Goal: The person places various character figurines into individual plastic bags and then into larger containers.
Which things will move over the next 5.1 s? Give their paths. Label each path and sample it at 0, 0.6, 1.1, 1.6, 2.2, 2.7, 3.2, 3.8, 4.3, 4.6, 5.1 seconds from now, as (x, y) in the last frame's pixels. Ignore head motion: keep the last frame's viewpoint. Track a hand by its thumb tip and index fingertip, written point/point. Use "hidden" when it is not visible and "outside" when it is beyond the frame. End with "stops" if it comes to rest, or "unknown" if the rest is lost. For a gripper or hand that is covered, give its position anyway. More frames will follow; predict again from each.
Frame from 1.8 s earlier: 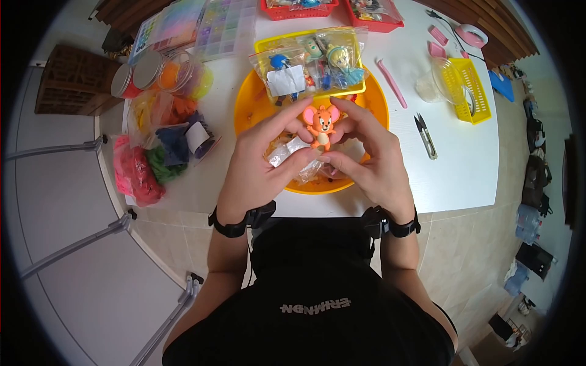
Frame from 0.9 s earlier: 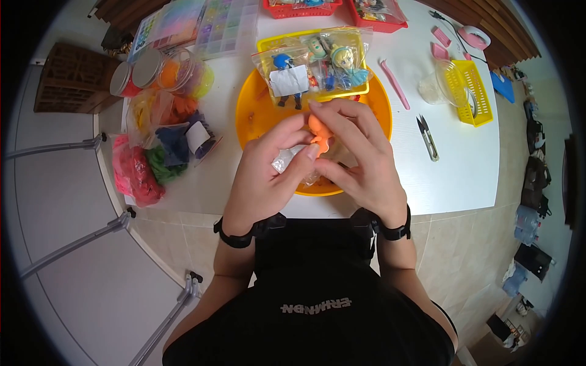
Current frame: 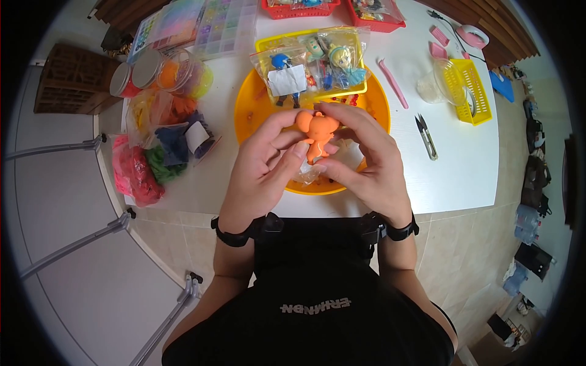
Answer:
orange mouse figurine: (318, 134) (321, 130) (321, 131) (319, 132) (321, 134) (332, 140) (358, 112) (353, 114) (342, 128) (335, 133) (330, 143)
clear zip bag with white label: (305, 171) (305, 171) (305, 171) (305, 171) (305, 171) (305, 171) (305, 171) (321, 139) (322, 148) (320, 153) (317, 159)
left hand: (306, 144)/(311, 115) (308, 145)/(312, 117) (306, 146)/(310, 115) (306, 144)/(310, 115) (309, 144)/(312, 116) (325, 155)/(325, 120) (327, 152)/(317, 109) (324, 149)/(319, 109) (305, 138)/(311, 107) (304, 132)/(306, 114) (306, 136)/(309, 124)
right hand: (318, 162)/(324, 107) (314, 159)/(320, 113) (317, 150)/(320, 113) (334, 140)/(321, 108) (340, 132)/(325, 107) (333, 136)/(324, 113) (376, 111)/(366, 86) (360, 117)/(352, 94) (353, 138)/(344, 109) (345, 145)/(343, 115) (339, 151)/(338, 133)

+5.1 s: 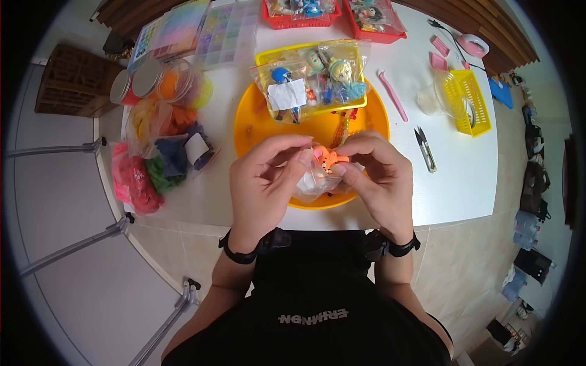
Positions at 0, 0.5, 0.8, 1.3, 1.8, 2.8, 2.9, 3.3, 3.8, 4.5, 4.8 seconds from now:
orange mouse figurine: (329, 160) (317, 176) (316, 176) (321, 180) (320, 185) (322, 192) (325, 191) (321, 187) (322, 188) (323, 194) (325, 198)
clear zip bag with white label: (316, 178) (309, 188) (309, 186) (321, 179) (317, 179) (322, 182) (325, 184) (320, 179) (322, 183) (324, 187) (324, 193)
left hand: (305, 154)/(308, 142) (304, 162)/(309, 153) (296, 159)/(298, 151) (289, 163)/(293, 155) (304, 169)/(304, 153) (301, 174)/(303, 165) (314, 175)/(314, 165) (301, 175)/(301, 164) (309, 181)/(311, 168) (306, 183)/(305, 170) (312, 185)/(313, 176)
right hand: (338, 169)/(337, 151) (331, 187)/(334, 176) (323, 188)/(332, 169) (354, 171)/(356, 165) (348, 169)/(346, 163) (340, 176)/(340, 164) (341, 175)/(340, 164) (347, 169)/(345, 161) (340, 174)/(340, 168) (342, 179)/(341, 173) (338, 184)/(336, 177)

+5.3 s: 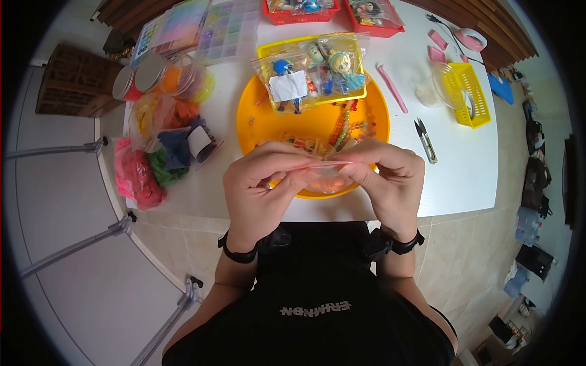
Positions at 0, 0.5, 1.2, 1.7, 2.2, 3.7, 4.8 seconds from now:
orange mouse figurine: (325, 183) (317, 178) (317, 84) stops
clear zip bag with white label: (324, 178) (318, 167) (321, 77) stops
straw-hat boy figurine: (303, 144) (303, 144) (303, 144) (303, 144) (303, 144) (326, 152) (331, 144)
clear plastic wrapper bag: (307, 145) (307, 145) (307, 145) (307, 145) (307, 145) (333, 155) (335, 151)
left hand: (309, 172)/(309, 158) (291, 148)/(292, 141) (298, 156)/(298, 150) (284, 160)/(284, 153) (284, 155)/(281, 143) (307, 173)/(302, 158) (306, 163)/(307, 158)
right hand: (344, 166)/(342, 160) (329, 163)/(331, 151) (330, 64)/(335, 54) (339, 96)/(334, 79) (328, 103)/(322, 95) (339, 155)/(333, 137) (349, 113)/(337, 114)

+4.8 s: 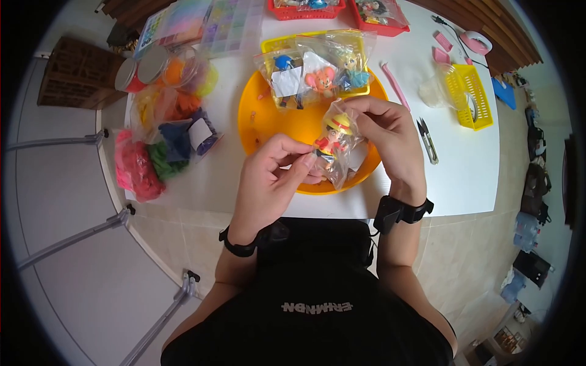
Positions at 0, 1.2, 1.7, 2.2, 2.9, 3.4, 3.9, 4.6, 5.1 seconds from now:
straw-hat boy figurine: (332, 139) (325, 148) (342, 119) (386, 93) (324, 138) (321, 141) (307, 135) stops
clear plastic wrapper bag: (337, 146) (327, 155) (322, 142) (310, 140) (319, 162) stops
left hand: (307, 158)/(308, 152) (311, 165)/(305, 151) (292, 159)/(290, 145) (286, 153)/(282, 145) (320, 164)/(320, 160) (320, 159)/(321, 154) (310, 153)/(309, 149) stops
right hand: (352, 108)/(340, 110) (345, 137)/(333, 126) (367, 109)/(357, 98) (417, 88)/(403, 71) (342, 113)/(323, 106) (336, 117)/(317, 110) (454, 120)/(359, 117) (426, 114)/(330, 128) (332, 148)/(325, 113)

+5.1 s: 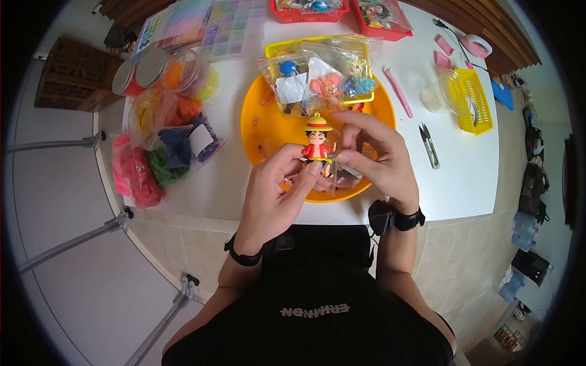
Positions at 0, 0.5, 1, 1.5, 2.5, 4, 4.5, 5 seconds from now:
straw-hat boy figurine: (317, 146) (318, 147) (305, 138) (304, 140) (321, 152) (324, 155) stops
left hand: (318, 164)/(317, 158) (319, 166)/(319, 159) (307, 158)/(308, 149) (304, 158)/(306, 149) (320, 172)/(321, 162) (321, 196)/(301, 127) (315, 193)/(314, 132) (312, 189)/(312, 128)
right hand: (338, 157)/(332, 122) (338, 157)/(330, 123) (353, 187)/(328, 134) (349, 185)/(324, 133) (337, 182)/(334, 118) (338, 191)/(335, 131) stops

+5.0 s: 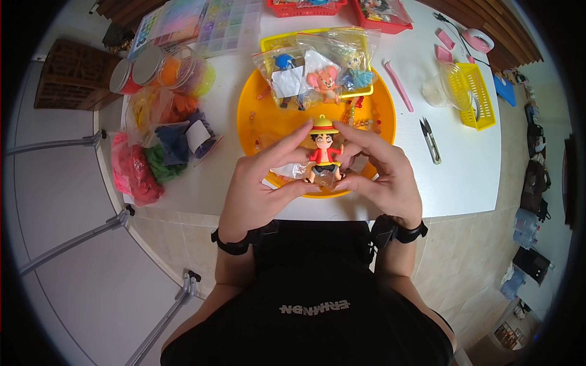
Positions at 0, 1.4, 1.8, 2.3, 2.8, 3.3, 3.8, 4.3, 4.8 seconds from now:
left hand: (309, 185)/(307, 122) (315, 190)/(308, 124) (318, 183)/(306, 119) (312, 167)/(302, 119) (302, 162)/(305, 118) (301, 164)/(306, 120) (310, 169)/(311, 122) stops
right hand: (338, 188)/(335, 127) (332, 192)/(333, 129) (332, 190)/(335, 129) (330, 189)/(328, 132) (339, 168)/(330, 138) (348, 165)/(333, 141) (324, 172)/(332, 128) (321, 174)/(328, 135) (321, 167)/(328, 134)

